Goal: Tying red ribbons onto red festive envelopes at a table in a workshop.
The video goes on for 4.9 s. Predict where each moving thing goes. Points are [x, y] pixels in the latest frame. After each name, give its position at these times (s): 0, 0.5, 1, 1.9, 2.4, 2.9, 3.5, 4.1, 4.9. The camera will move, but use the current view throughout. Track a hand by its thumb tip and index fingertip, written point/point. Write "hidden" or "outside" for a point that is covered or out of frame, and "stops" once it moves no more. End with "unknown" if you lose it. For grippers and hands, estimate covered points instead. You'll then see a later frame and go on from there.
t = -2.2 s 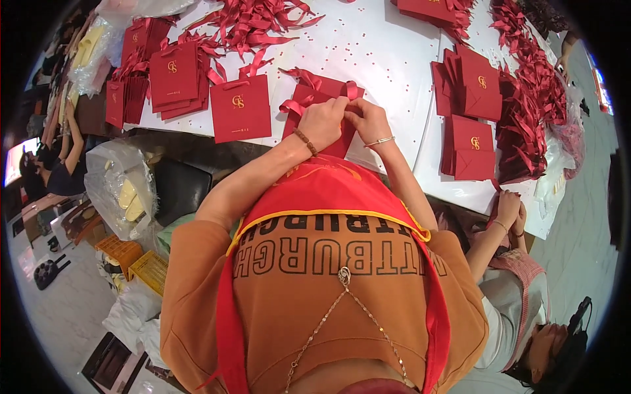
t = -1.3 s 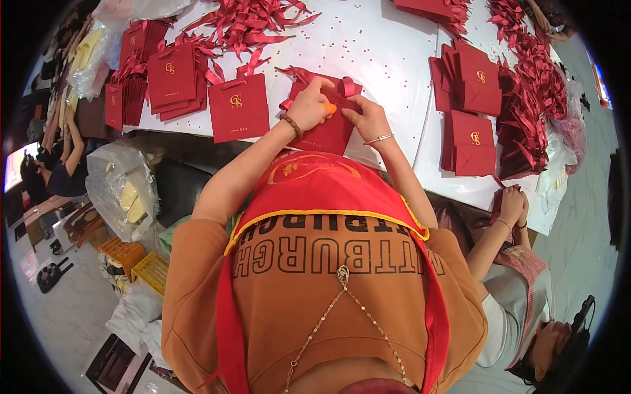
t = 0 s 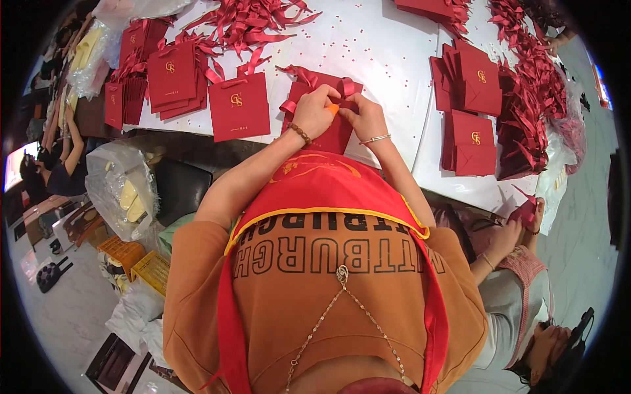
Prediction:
red paper gift bag with gold logo: [319, 114] [319, 114] [319, 116] [317, 113] [317, 116] [316, 114] [325, 106] [240, 106] [238, 106]
red paper gift bag with gold logo: hidden hidden hidden hidden hidden hidden [322, 126] [321, 105] [330, 119]
red satin ribbon: [289, 105] [290, 107] [320, 114] [307, 104] [319, 106] [316, 104] [337, 79] [230, 80] [230, 80]
left hand: [332, 105]/[335, 98] [336, 105]/[340, 95] [329, 89]/[323, 88] [303, 58]/[298, 63] [326, 80]/[320, 78] [318, 40]/[316, 47] [314, 87]/[310, 73] [219, 95]/[215, 81] [290, 43]/[290, 40]
right hand: [341, 112]/[347, 101] [343, 113]/[347, 103] [340, 115]/[341, 103] [339, 119]/[343, 107] [338, 119]/[340, 107] [327, 119]/[346, 83] [346, 92]/[357, 81] [324, 90]/[332, 70] [325, 125]/[329, 93]

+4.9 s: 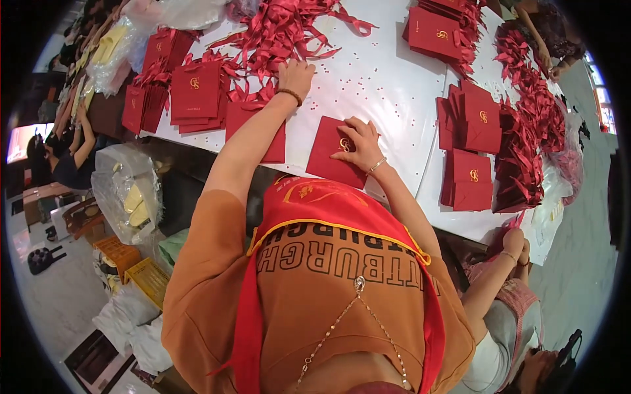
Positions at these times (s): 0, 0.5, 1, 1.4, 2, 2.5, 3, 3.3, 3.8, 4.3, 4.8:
red satin ribbon: hidden [313, 105] [309, 102] [308, 101] [309, 109] [323, 145] [315, 144] [309, 142] [309, 139] [313, 149] [319, 147]
left hand: [309, 74]/[309, 71] [338, 145]/[344, 141] [339, 131]/[342, 130] [340, 130]/[342, 128] [343, 136]/[346, 126] [335, 127]/[334, 124] [332, 91]/[327, 91] [303, 88]/[293, 85] [325, 94]/[320, 92] [348, 127]/[345, 123] [361, 142]/[361, 138]
right hand: [335, 157]/[342, 127] [354, 140]/[355, 129] [350, 140]/[351, 128] [350, 138]/[348, 124] [349, 140]/[346, 128] [344, 146]/[347, 141] [344, 144]/[347, 138] [348, 137]/[354, 131] [348, 138]/[355, 131] [368, 149]/[376, 139] [366, 149]/[372, 141]

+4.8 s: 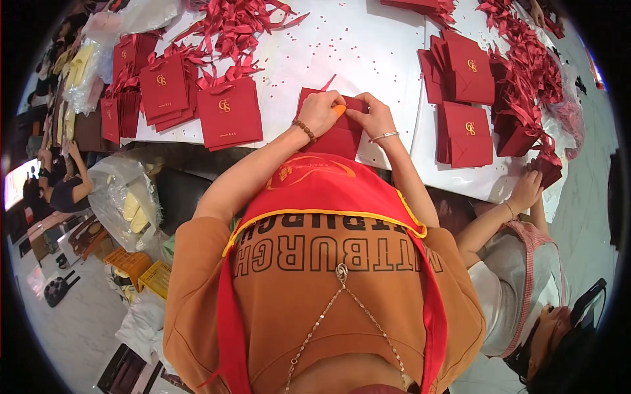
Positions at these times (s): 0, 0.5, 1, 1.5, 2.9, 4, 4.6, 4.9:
red paper gift bag with gold logo: [329, 124] [326, 122] [324, 122] [324, 121] [324, 122] [321, 123] [315, 126] [314, 126]
red satin ribbon: [298, 118] [290, 118] [290, 116] [290, 116] [292, 115] [291, 109] [306, 131] [311, 128]
left hand: [341, 106]/[341, 102] [335, 103]/[336, 101] [334, 105]/[337, 92] [333, 102]/[337, 91] [336, 106]/[339, 98] [336, 104]/[335, 94] [332, 101]/[330, 105] [331, 80]/[332, 86]
right hand: [348, 112]/[354, 104] [344, 109]/[349, 102] [345, 109]/[345, 98] [346, 109]/[345, 98] [345, 110]/[347, 103] [345, 113]/[344, 104] [338, 113]/[337, 105] [340, 116]/[339, 108]

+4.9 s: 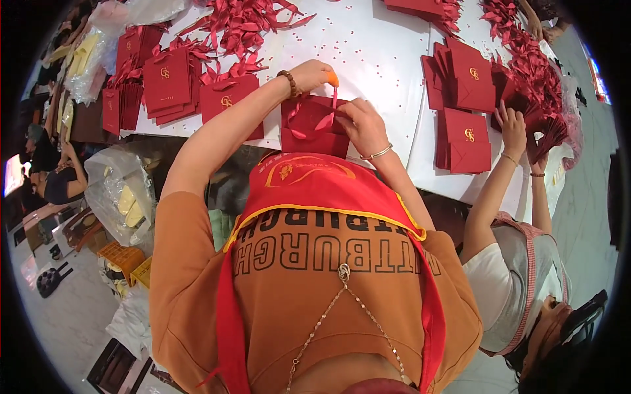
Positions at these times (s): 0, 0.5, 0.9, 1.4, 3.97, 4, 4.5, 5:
red paper gift bag with gold logo: [315, 126] [311, 122] [312, 101] [341, 113] [331, 123] stops
red satin ribbon: [312, 129] [318, 108] [349, 84] [334, 61] [336, 67] stops
red satin ribbon: hidden hidden hidden [294, 24] [290, 61] [290, 61] [295, 86] [287, 148]
left hand: [334, 82]/[335, 87] [321, 33]/[325, 38] [339, 104]/[351, 90] [290, 42]/[290, 38] [306, 95]/[313, 87] [306, 95]/[313, 88] [306, 116]/[317, 119] [309, 101]/[311, 97]
right hand: [341, 118]/[341, 109] [342, 127]/[342, 120] [355, 111]/[357, 100] [388, 101]/[391, 93] [325, 100]/[330, 93] stops

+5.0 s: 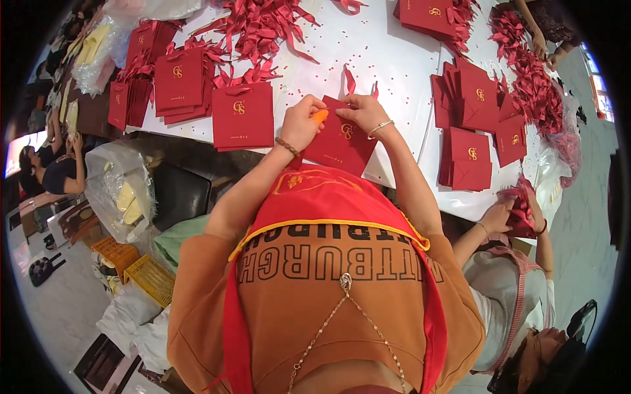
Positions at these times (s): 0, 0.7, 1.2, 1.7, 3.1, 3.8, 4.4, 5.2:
red satin ribbon: [350, 81] [343, 87] [344, 86] [347, 87] [338, 87] [328, 93] [349, 90] [339, 84]
red satin ribbon: [297, 158] [302, 155] [302, 156] [297, 155] [304, 155] [293, 143] [293, 130] [315, 136]
left hand: [322, 113]/[324, 108] [327, 110]/[327, 106] [326, 111]/[327, 108] [330, 112]/[330, 109] [330, 115]/[331, 100] [324, 110]/[317, 112] [315, 75]/[310, 77] [334, 103]/[332, 101]
right hand: [339, 112]/[341, 106] [334, 118]/[333, 106] [335, 118]/[334, 106] [338, 117]/[335, 106] [337, 119]/[333, 107] [334, 125]/[336, 118] [343, 118]/[347, 112] [358, 126]/[362, 115]

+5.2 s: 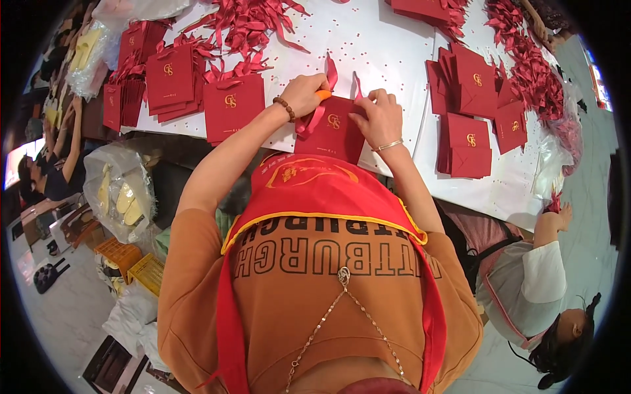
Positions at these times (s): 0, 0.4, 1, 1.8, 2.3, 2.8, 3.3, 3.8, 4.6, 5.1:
red satin ribbon: [331, 73] [330, 73] [329, 73] [324, 75] [321, 74] [319, 77] [310, 70] [316, 83] [308, 81] [321, 81]
red satin ribbon: [309, 126] [307, 134] [309, 137] [310, 140] [313, 140] [308, 141] [315, 133] [327, 120] stops
left hand: [327, 92]/[325, 90] [344, 106]/[342, 103] [344, 108]/[346, 97] [341, 109]/[345, 101] [338, 109]/[342, 106] [340, 112]/[343, 101] [337, 107]/[328, 108] [327, 61]/[328, 66] [314, 76]/[311, 55] [314, 83]/[319, 58]
right hand: [353, 114]/[356, 103] [352, 112]/[355, 105] [350, 113]/[354, 106] [350, 114]/[351, 105] [346, 114]/[348, 104] [347, 115]/[347, 106] [344, 120]/[342, 111] [347, 119]/[349, 111] [342, 122]/[346, 112] [342, 122]/[347, 110]

